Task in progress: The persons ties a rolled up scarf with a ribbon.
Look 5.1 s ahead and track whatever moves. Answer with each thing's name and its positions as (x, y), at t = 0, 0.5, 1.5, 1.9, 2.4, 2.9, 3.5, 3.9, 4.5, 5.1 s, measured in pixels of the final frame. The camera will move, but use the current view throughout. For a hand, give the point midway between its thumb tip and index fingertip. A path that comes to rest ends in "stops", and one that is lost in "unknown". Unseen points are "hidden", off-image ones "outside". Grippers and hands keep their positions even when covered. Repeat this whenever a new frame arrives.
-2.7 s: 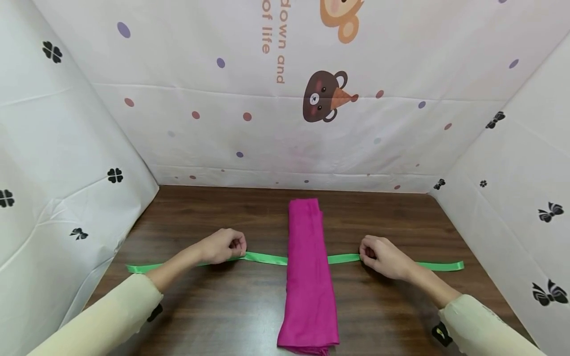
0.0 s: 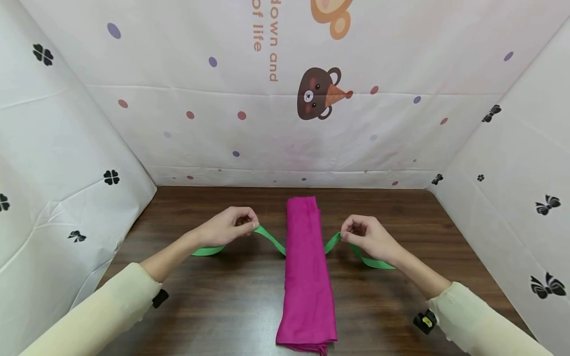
green satin ribbon: (279, 246) (281, 244) (292, 241) (295, 242) (297, 241) (297, 238) (302, 221) (303, 222) (304, 224) (307, 235)
left hand: (256, 230) (266, 228) (298, 229) (304, 230) (307, 227) (309, 220) (312, 227) (313, 229) (313, 230) (306, 230)
right hand: (345, 238) (340, 236) (322, 236) (319, 236) (314, 236) (308, 233) (312, 227) (312, 225) (312, 227) (315, 230)

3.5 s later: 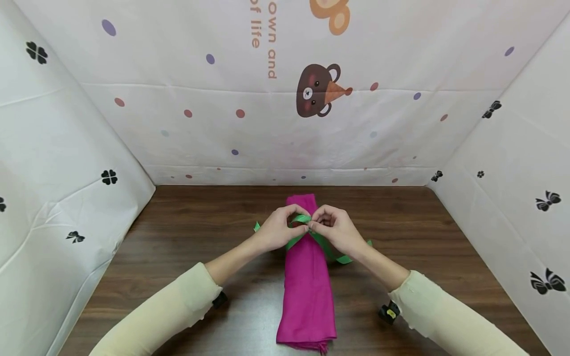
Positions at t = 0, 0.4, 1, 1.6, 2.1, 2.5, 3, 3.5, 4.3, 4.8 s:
green satin ribbon: (302, 220) (303, 220) (304, 222) (307, 233) (307, 235) (306, 237) stops
left hand: (311, 225) (313, 227) (313, 229) (306, 229) (303, 232) (301, 239) (298, 236) (294, 230) (282, 235) (273, 231)
right hand: (312, 225) (312, 224) (312, 226) (315, 229) (316, 231) (314, 231) (317, 231) (323, 228) (331, 228) (337, 227)

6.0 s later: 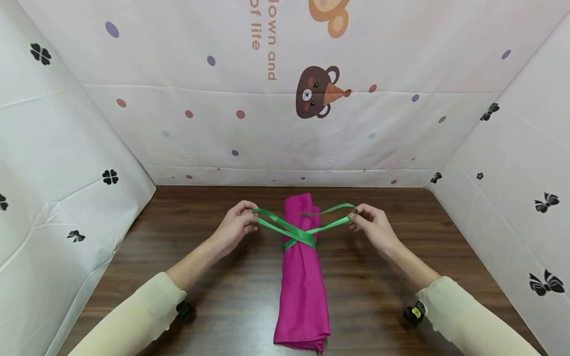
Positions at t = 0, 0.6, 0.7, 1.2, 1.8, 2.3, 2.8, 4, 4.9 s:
left hand: (258, 215) (251, 211) (251, 211) (245, 212) (238, 219) (226, 222) (227, 231) (211, 229) (209, 228)
right hand: (353, 218) (356, 218) (356, 218) (362, 216) (367, 219) (371, 226) (371, 236) (383, 231) (394, 230)

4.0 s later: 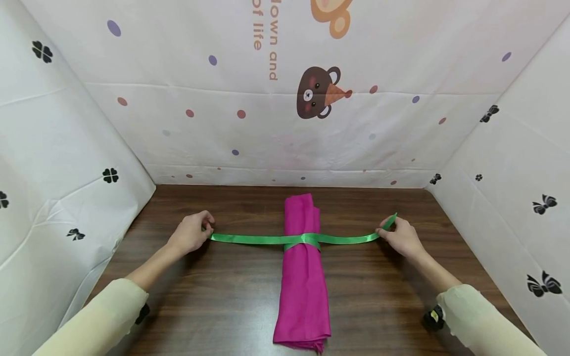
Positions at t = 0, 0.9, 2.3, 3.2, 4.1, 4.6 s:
left hand: (211, 229) (209, 227) (251, 238) (274, 243) (280, 248) (277, 247)
right hand: (383, 231) (393, 231) (354, 235) (337, 239) (331, 249) (335, 249)

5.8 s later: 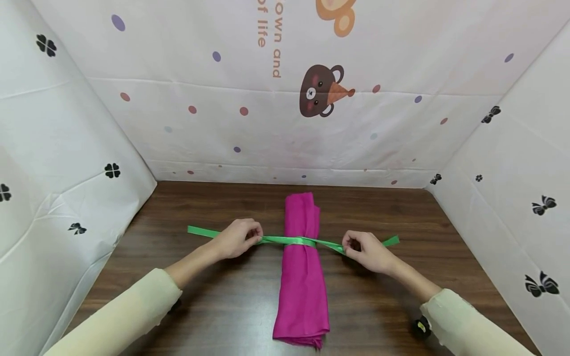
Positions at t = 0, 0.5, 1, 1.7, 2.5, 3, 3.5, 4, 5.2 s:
left hand: (262, 241) (255, 240) (257, 240) (261, 237) (265, 240) (270, 246) (273, 232) (272, 218) (279, 221)
right hand: (348, 252) (352, 250) (350, 250) (343, 246) (337, 249) (338, 247) (334, 231) (333, 225) (327, 227)

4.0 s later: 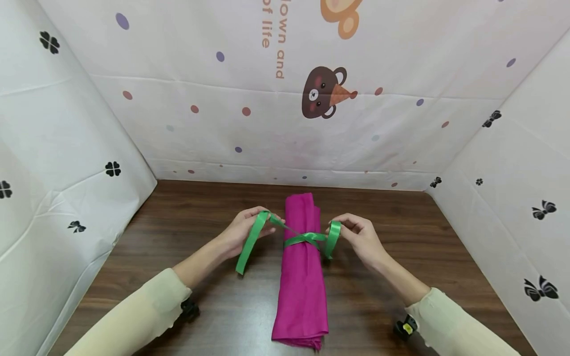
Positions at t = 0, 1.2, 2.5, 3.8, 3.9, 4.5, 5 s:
left hand: (273, 219) (280, 222) (300, 224) (305, 225) (305, 225) (306, 219) (300, 219)
right hand: (334, 227) (328, 228) (315, 222) (308, 228) (306, 229) (306, 234) (308, 227)

